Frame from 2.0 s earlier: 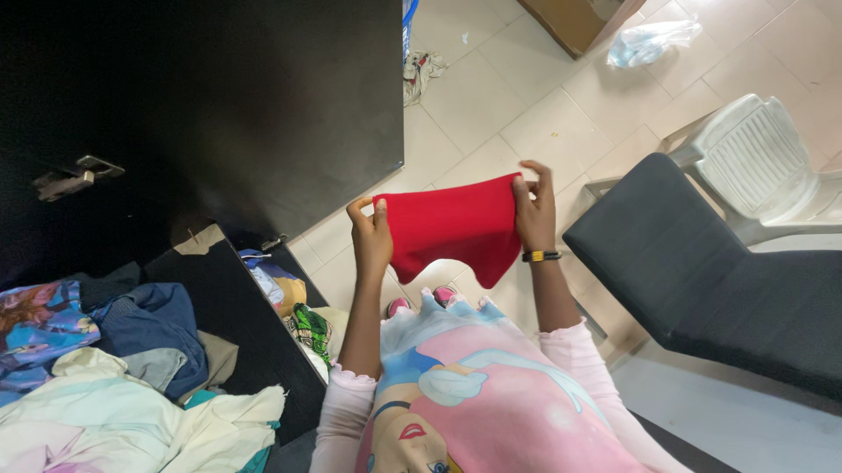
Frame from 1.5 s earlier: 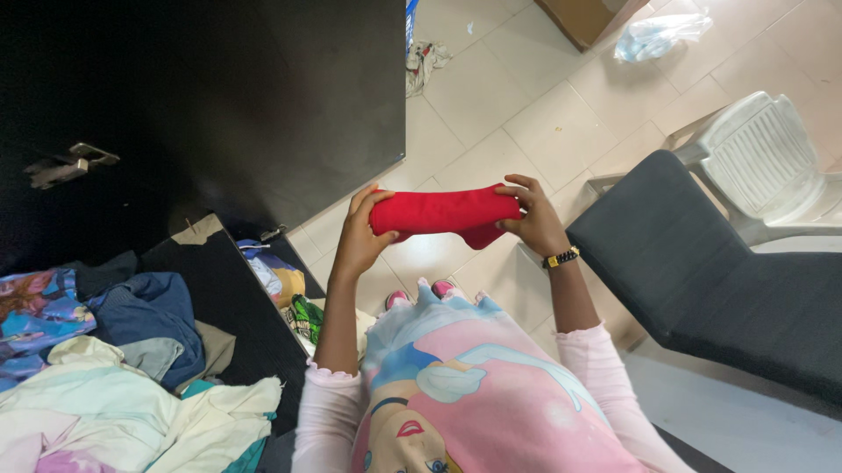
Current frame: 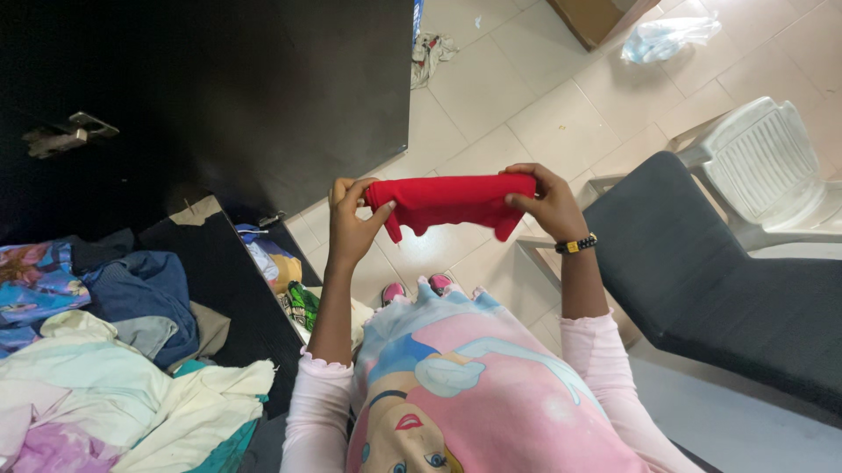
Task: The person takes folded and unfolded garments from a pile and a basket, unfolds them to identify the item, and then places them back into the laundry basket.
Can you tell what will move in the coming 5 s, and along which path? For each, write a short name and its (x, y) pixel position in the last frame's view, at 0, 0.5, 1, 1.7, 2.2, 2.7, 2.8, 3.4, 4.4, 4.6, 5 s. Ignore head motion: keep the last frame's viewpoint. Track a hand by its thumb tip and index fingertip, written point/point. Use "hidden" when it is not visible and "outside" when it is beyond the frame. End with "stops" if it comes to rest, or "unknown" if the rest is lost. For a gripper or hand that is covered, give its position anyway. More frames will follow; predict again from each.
red folded cloth: (450, 201) (450, 215) (447, 205) (446, 213) (449, 190) (463, 205) (465, 205) (471, 209) (431, 213) (414, 214) (415, 235)
left hand: (390, 204)/(376, 181) (399, 205)/(376, 183) (375, 197)/(381, 187) (363, 208)/(372, 191) (394, 206)/(379, 194) (416, 206)/(400, 169) (419, 209)/(404, 169) (414, 215)/(415, 206) (439, 220)/(412, 175) (421, 233)/(420, 191) (403, 245)/(423, 211)
right hand: (506, 198)/(506, 170) (502, 188)/(524, 149) (518, 180)/(512, 170) (519, 188)/(506, 178) (503, 191)/(506, 178) (515, 209)/(531, 184) (517, 212)/(532, 187) (536, 201)/(544, 196) (453, 229)/(454, 216) (435, 232)/(436, 199) (432, 210)/(434, 205)

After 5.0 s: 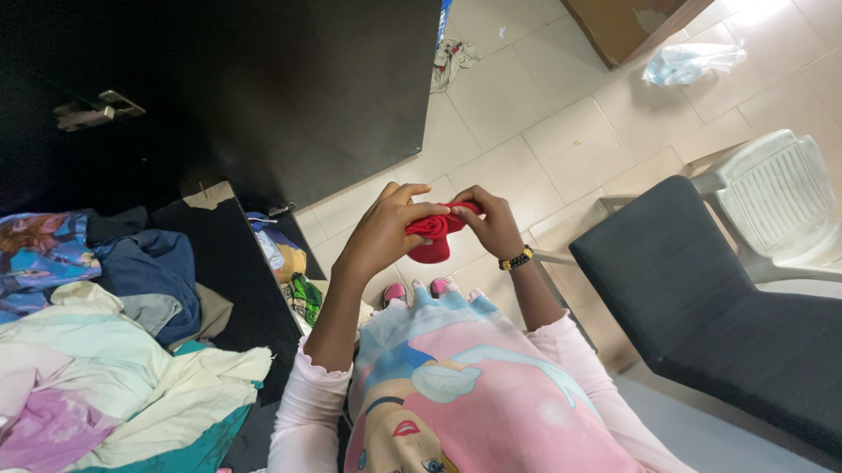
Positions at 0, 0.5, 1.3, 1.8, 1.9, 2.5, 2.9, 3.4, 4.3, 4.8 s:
red folded cloth: (435, 231) (439, 217) (437, 225) (428, 223) (424, 224) (418, 215) (417, 215) (412, 215) (511, 196) (617, 118)
left hand: (424, 239)/(448, 207) (428, 239)/(430, 193) (426, 238)/(437, 213) (418, 235)/(419, 201) (412, 227)/(405, 195) (378, 186)/(371, 188) (387, 194)/(372, 195) (352, 204)/(342, 204) (466, 168)/(446, 158) (579, 89)/(561, 76)
right hand: (454, 207)/(456, 203) (453, 199)/(455, 197) (445, 215)/(451, 200) (444, 266)/(435, 222) (445, 254)/(444, 230) (490, 206)/(459, 206) (471, 208)/(443, 209) (468, 194)/(458, 183) (579, 193)/(579, 187) (686, 127)/(678, 113)

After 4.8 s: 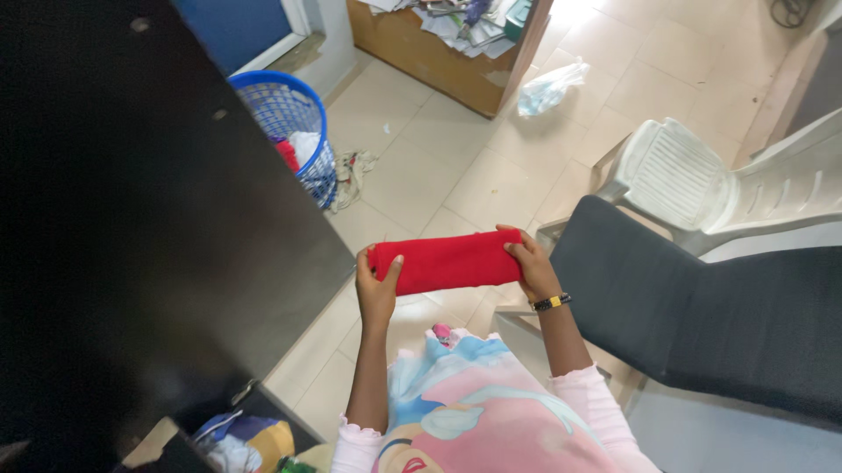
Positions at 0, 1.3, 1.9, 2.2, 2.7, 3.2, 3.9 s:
red folded cloth: (447, 261) (432, 160) (409, 90) (393, 63) (335, 72) (293, 77) (205, 113)
left hand: (399, 258)/(381, 248) (383, 83)/(371, 77) outside outside (271, 17)/(266, 35) (228, 86)/(237, 77) (195, 95)/(199, 90)
right hand: (507, 244)/(497, 229) (479, 75)/(472, 67) outside outside outside outside (142, 38)/(128, 38)

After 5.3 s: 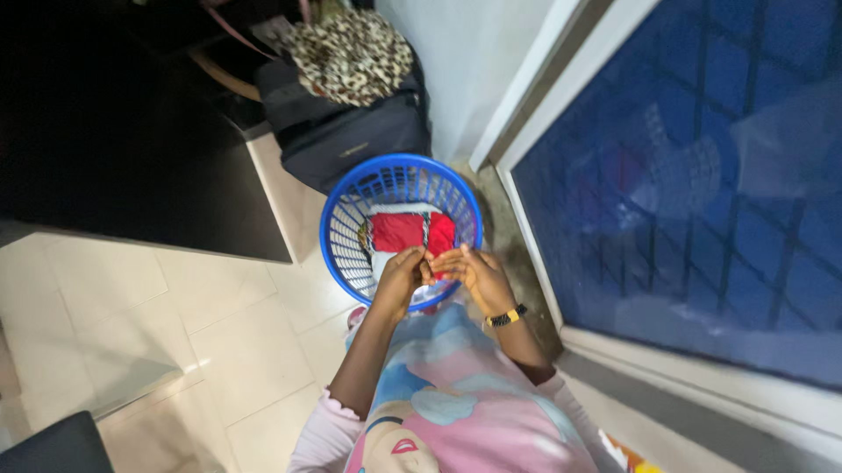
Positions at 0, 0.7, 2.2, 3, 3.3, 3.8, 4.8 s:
left hand: (420, 251)/(430, 257) (379, 389)/(301, 343) outside outside outside outside outside
right hand: (468, 246)/(444, 257) (393, 362)/(421, 286) outside outside outside outside outside

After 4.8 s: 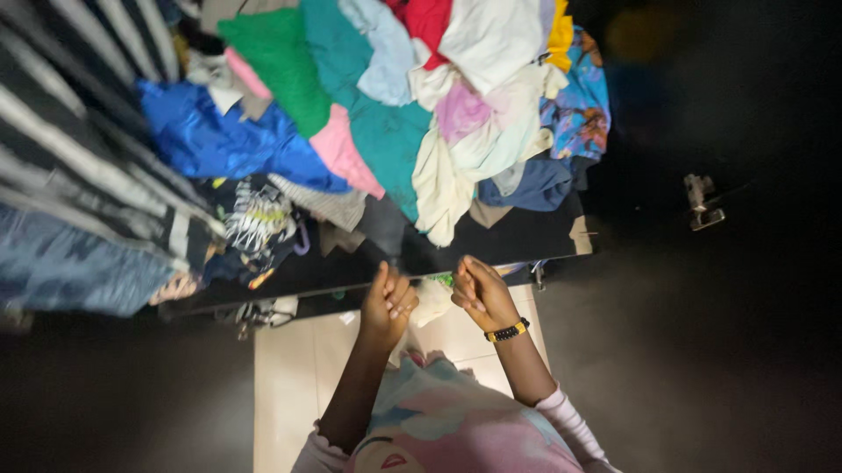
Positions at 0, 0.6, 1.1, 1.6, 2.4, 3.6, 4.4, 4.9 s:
white garment: (489, 39) (489, 39) (511, 57) (490, 91) (473, 206) (498, 274) (508, 311) (611, 466)
red top with thin straps: (426, 26) (426, 26) (426, 26) (446, 34) (420, 163) (431, 147) (440, 135) (440, 135)
left hand: (381, 264)/(388, 290) (422, 209)/(425, 221) (430, 210)/(436, 215) (412, 200)/(422, 202) (453, 257)/(454, 239) (416, 174)/(408, 156) (478, 273)/(488, 269) (551, 426)/(560, 410)
right hand: (471, 259)/(464, 273) (500, 213)/(488, 219) (487, 118)/(496, 104) (490, 146)/(492, 144) (465, 267)/(481, 256) (549, 287)/(538, 273) (542, 343)/(531, 331) (492, 453)/(570, 467)

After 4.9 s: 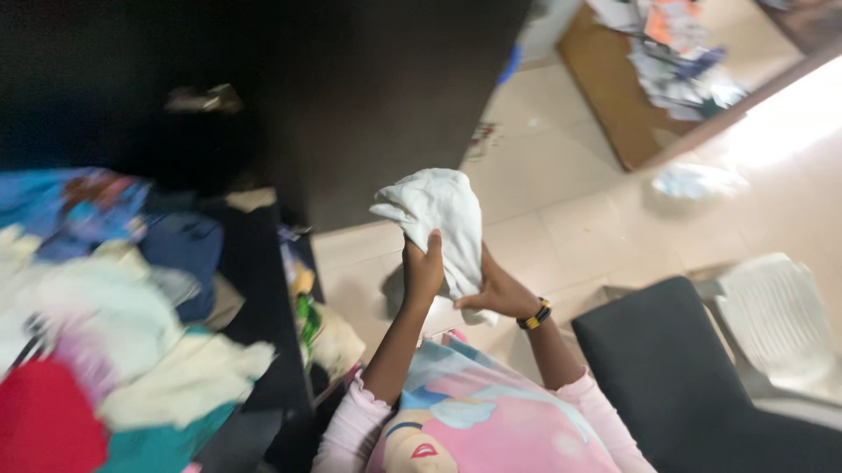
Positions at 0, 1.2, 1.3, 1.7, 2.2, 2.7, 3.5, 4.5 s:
white garment: (441, 230) (610, 306) (605, 309) (630, 297) (584, 277) (569, 262) (589, 243) (564, 250)
left hand: (437, 233)/(425, 219) (572, 248)/(563, 248) (567, 245)/(553, 247) (626, 281)/(618, 263) (575, 234)/(573, 249) (490, 168)/(500, 172) (480, 270)/(487, 232) (521, 284)/(539, 199)
right hand: (454, 304)/(464, 229) (704, 320)/(686, 313) (707, 325)/(688, 316) (622, 287)/(608, 284) (648, 290)/(633, 289) (725, 300)/(707, 296) (653, 242)/(654, 228) (614, 232)/(613, 227)

